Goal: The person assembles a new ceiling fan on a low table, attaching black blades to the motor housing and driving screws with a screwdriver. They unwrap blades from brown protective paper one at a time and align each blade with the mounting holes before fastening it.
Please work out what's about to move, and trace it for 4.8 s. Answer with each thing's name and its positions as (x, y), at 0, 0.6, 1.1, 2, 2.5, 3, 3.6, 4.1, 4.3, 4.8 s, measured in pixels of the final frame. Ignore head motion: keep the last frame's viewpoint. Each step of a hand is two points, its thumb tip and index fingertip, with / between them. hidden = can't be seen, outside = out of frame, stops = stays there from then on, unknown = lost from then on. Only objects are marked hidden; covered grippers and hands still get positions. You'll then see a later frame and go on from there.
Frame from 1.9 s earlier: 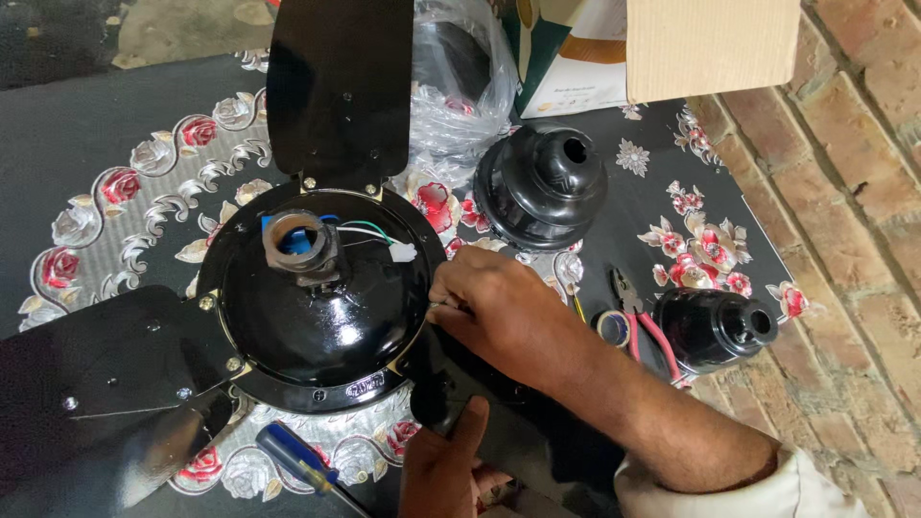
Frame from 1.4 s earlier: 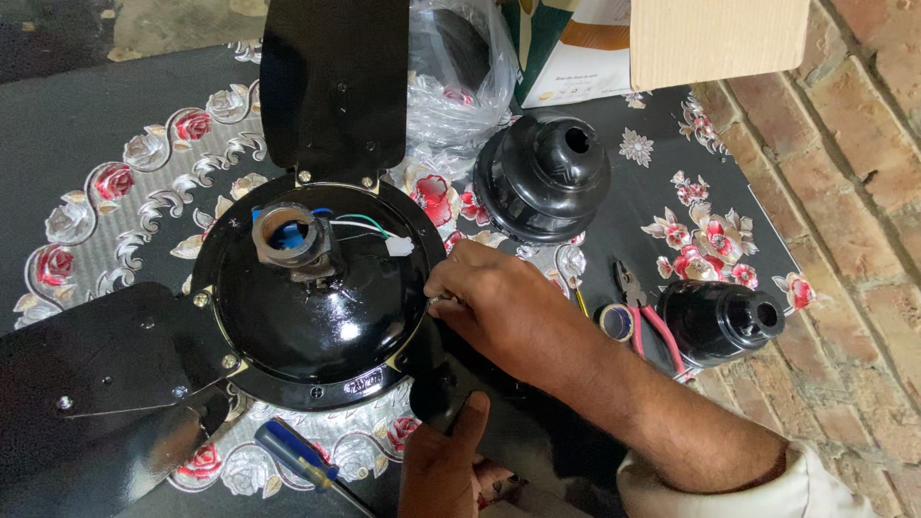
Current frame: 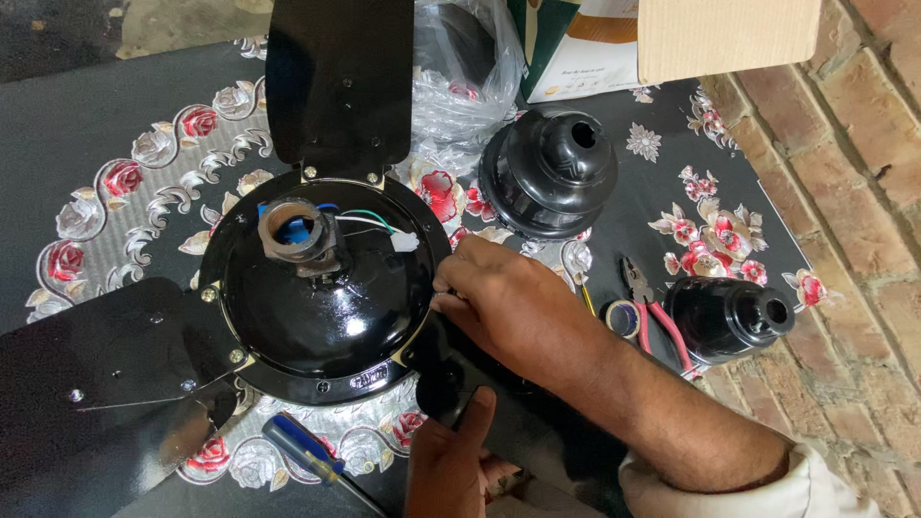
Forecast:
black fan blade: (558, 439) (558, 438) (563, 438) (565, 438) (564, 439) (564, 439) (565, 442) (575, 443) (590, 463) (704, 466)
left hand: (488, 389)/(491, 390) (486, 387)/(493, 381) (486, 388)/(502, 391) (489, 388)/(507, 396) (487, 385)/(503, 386) (486, 388)/(502, 396) (485, 392)/(500, 395) (485, 383)/(489, 409) (484, 385)/(486, 403) (495, 394)/(496, 390)
right hand: (440, 308)/(447, 289) (442, 315)/(438, 282) (440, 318)/(437, 288) (443, 308)/(443, 289) (446, 312)/(446, 289) (442, 313)/(443, 284) (441, 310)/(440, 288) (437, 315)/(464, 284) (501, 393)/(513, 384) outside/(494, 514)

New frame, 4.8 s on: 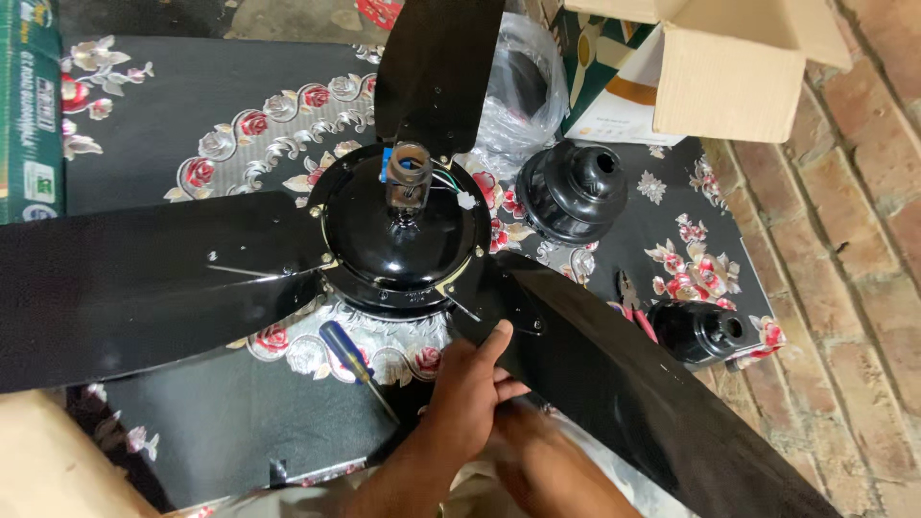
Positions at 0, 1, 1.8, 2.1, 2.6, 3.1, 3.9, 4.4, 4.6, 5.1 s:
black fan blade: (655, 399) (741, 437) (690, 389) (728, 378) (772, 377) (756, 393) (695, 444) (661, 430) (649, 427) (629, 396)
small metal screw: hidden hidden hidden hidden hidden hidden hidden hidden (546, 481) (550, 421)
left hand: (501, 329)/(500, 335) (513, 329)/(518, 334) (509, 316)/(504, 325) (519, 297)/(531, 297) (512, 300)/(525, 294) (502, 306)/(514, 301) (504, 327)/(506, 325) (504, 333)/(506, 329) (504, 332)/(507, 331) (497, 338)/(512, 338)
right hand: (496, 460)/(488, 424) (537, 377)/(540, 349) (515, 357)/(518, 325) (564, 341)/(569, 312) (564, 335)/(564, 314) (555, 316)/(562, 301) (574, 395)/(576, 375) (559, 462)/(557, 448) (550, 488)/(552, 468) (541, 436)/(535, 408)

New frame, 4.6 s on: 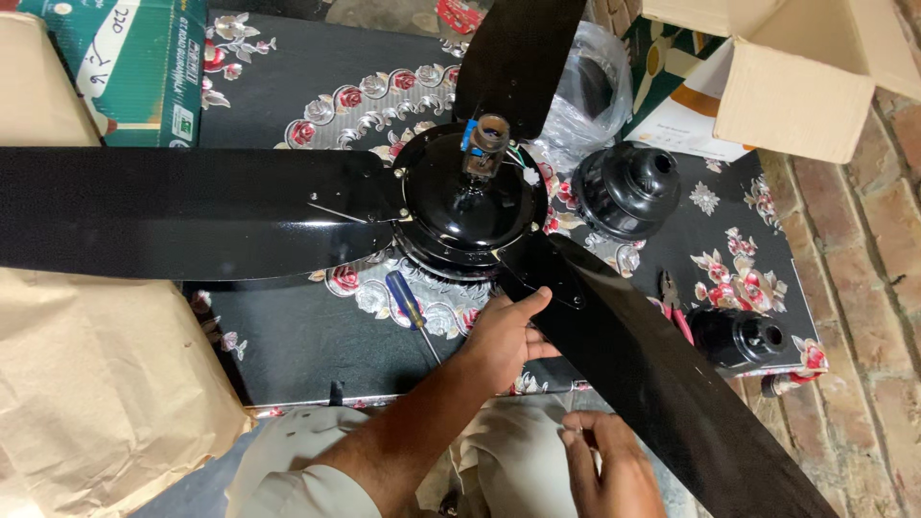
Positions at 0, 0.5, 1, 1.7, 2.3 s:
black fan blade: (669, 391) (654, 360) (600, 380) (588, 369) (578, 367)
small metal screw: (566, 429) (580, 361) (530, 245) (485, 252) (480, 254)
left hand: (544, 290)/(546, 295) (537, 294)/(550, 300) (533, 294)/(546, 301) (532, 300)/(544, 306) (526, 297)/(538, 308)
right hand: (569, 434)/(573, 419) (570, 372)/(567, 350) (529, 251)/(530, 242) (498, 258)/(494, 242) (492, 260)/(489, 246)

